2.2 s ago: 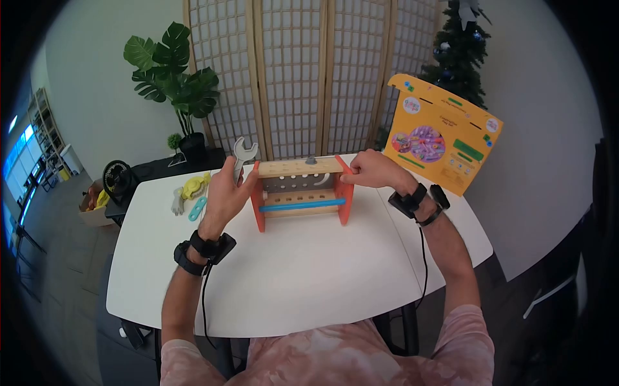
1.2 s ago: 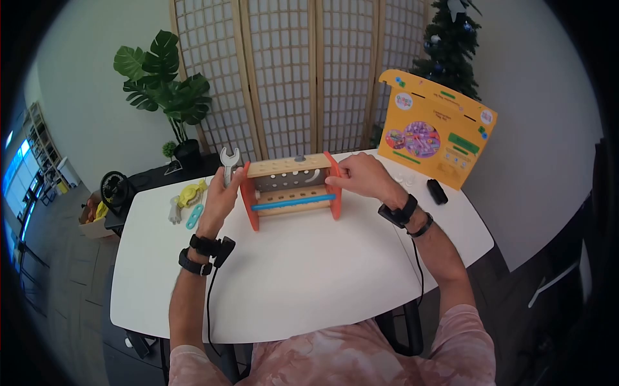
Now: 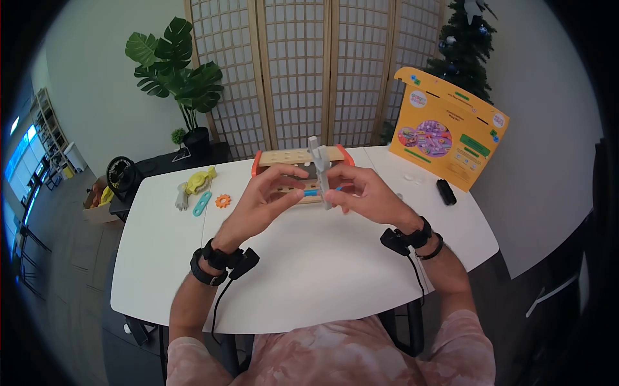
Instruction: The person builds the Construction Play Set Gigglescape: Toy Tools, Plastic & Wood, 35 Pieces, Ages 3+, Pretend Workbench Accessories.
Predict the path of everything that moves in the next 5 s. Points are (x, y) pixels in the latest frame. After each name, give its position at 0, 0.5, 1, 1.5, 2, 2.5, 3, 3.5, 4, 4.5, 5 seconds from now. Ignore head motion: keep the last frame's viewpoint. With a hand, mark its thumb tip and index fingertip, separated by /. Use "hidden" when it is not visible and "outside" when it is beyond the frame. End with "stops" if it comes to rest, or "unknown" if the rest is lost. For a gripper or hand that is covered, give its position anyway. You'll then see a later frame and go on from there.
gray toy wrench: (321, 172) (388, 143) (411, 134) (399, 137) (393, 141) (375, 146) (382, 169) (379, 173) (386, 177) stops
left hand: (302, 191)/(305, 176) (275, 175)/(274, 164) (256, 167)/(253, 155) (254, 165)/(250, 153) (254, 166)/(250, 153) (252, 158)/(251, 156) (257, 160)/(259, 159) (257, 162)/(266, 170) (254, 177)/(262, 174) (265, 210)/(263, 191) (267, 215)/(262, 199)
right hand: (327, 194)/(320, 184) (388, 157)/(381, 148) (413, 141)/(404, 133) (401, 147)/(392, 140) (395, 150)/(386, 144) (380, 153)/(370, 153) (390, 171)/(390, 167) (377, 173)/(381, 166) (347, 156)/(342, 171) (348, 186)/(347, 177) (349, 192)/(350, 181)

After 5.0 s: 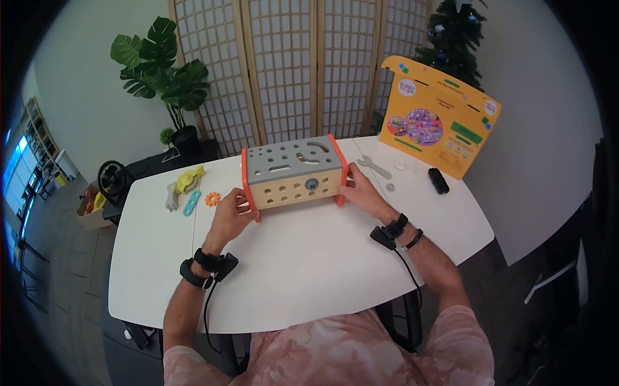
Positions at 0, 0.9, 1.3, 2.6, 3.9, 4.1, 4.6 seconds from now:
orange gear: (213, 199) (213, 199) (213, 199) (217, 198) (210, 189) (229, 189) (283, 194)
white toy bolt: (410, 169) (410, 169) (410, 169) (414, 157) (358, 189) (336, 200) (288, 209)
left hand: (256, 211)/(250, 195) (257, 214)/(251, 195) (258, 214)/(251, 195) (220, 201)/(216, 200) (207, 188)/(204, 181) (225, 187)/(224, 177) (278, 196)/(278, 187)
right hand: (338, 185)/(339, 172) (339, 192)/(343, 179) (340, 192)/(342, 177) (408, 157)/(411, 156) (364, 198)/(362, 184) (348, 207)/(342, 193) (297, 220)/(292, 215)

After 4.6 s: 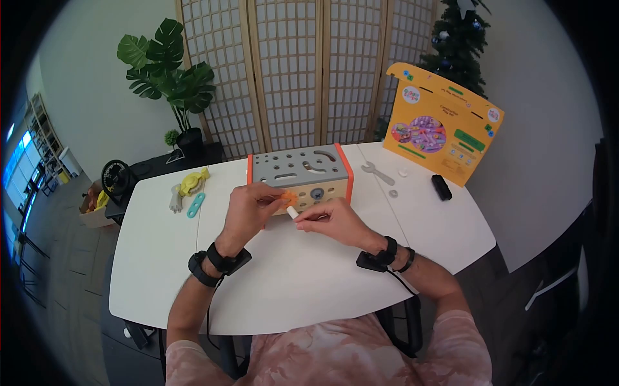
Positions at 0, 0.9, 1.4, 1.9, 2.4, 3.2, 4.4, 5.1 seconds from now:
white toy bolt: (293, 213) (286, 203) (285, 204) (284, 216) stops
left hand: (282, 201)/(283, 191) (283, 211)/(274, 171) (287, 207)/(273, 170) (284, 214)/(274, 170) (282, 215)/(274, 171) (275, 218)/(276, 186) (275, 219)/(266, 189) (274, 218)/(267, 187)
right hand: (301, 225)/(296, 219) (287, 205)/(294, 177) (284, 203)/(292, 177) (294, 218)/(293, 190) (311, 210)/(317, 210) (335, 194)/(337, 170) (401, 169)/(395, 162) (399, 171)/(402, 165)

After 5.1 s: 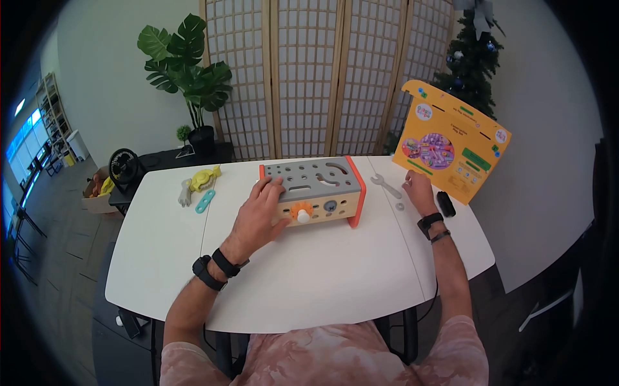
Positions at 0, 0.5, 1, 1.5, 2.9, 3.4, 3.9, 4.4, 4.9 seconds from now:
white toy nut: (406, 182) (364, 162) (351, 175) stops
right hand: (407, 185)/(410, 179) (364, 168)/(362, 153) (350, 180)/(349, 169) (348, 181)/(352, 171) (348, 182)/(363, 177) (352, 184)/(354, 172) (356, 182)/(358, 177) (350, 182)/(354, 172) (349, 183)/(356, 172)

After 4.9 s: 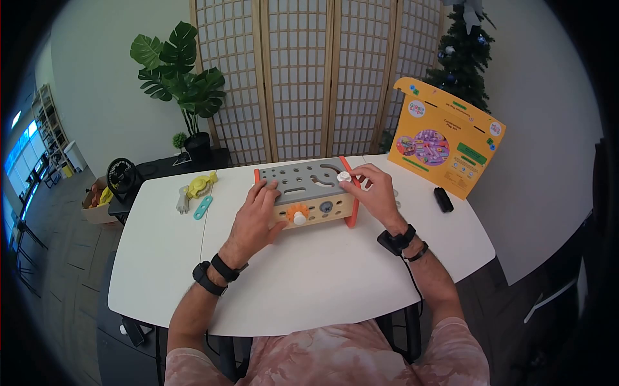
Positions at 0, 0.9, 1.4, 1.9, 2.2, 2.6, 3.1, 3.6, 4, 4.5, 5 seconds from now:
yellow and gray toy saw: (197, 187) (197, 187) (197, 187) (197, 187) (197, 187) (197, 187) (197, 187) (199, 181) (222, 134) (263, 152) (268, 157)
right hand: (343, 183)/(349, 173) (342, 183)/(350, 173) (342, 183)/(350, 174) (342, 184)/(350, 174) (343, 186)/(350, 172) (339, 200)/(347, 162) stops

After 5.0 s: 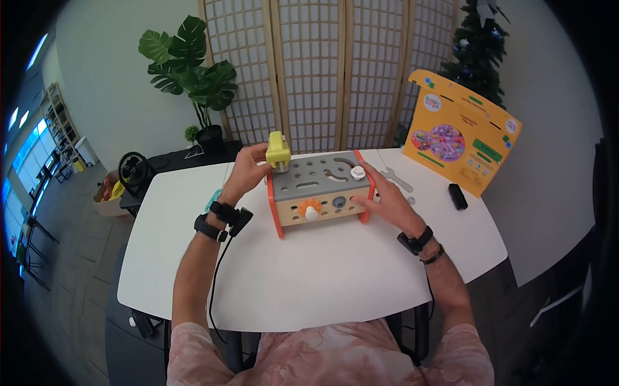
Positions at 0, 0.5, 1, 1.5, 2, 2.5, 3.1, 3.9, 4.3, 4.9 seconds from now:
yellow and gray toy saw: (279, 152) (278, 153) (279, 155) (280, 157) (283, 160) (287, 160) (291, 156) stops
teal strip with holes: (213, 200) (213, 200) (213, 200) (213, 200) (213, 200) (213, 200) (216, 200) (261, 194) (298, 196) (299, 189)
left hand: (277, 161)/(281, 148) (278, 161)/(281, 149) (277, 163)/(276, 153) (275, 162)/(272, 156) (278, 169)/(271, 164) (280, 172)/(272, 167) (221, 202)/(209, 190) (252, 205)/(255, 193) (286, 203)/(293, 190) (293, 198)/(293, 180)
right hand: (355, 197)/(363, 159) (354, 199)/(361, 159) (352, 191)/(355, 150) (348, 181)/(345, 145) (349, 180)/(346, 147) (349, 180)/(348, 147) (352, 178)/(355, 157) (350, 174)/(353, 150) stops

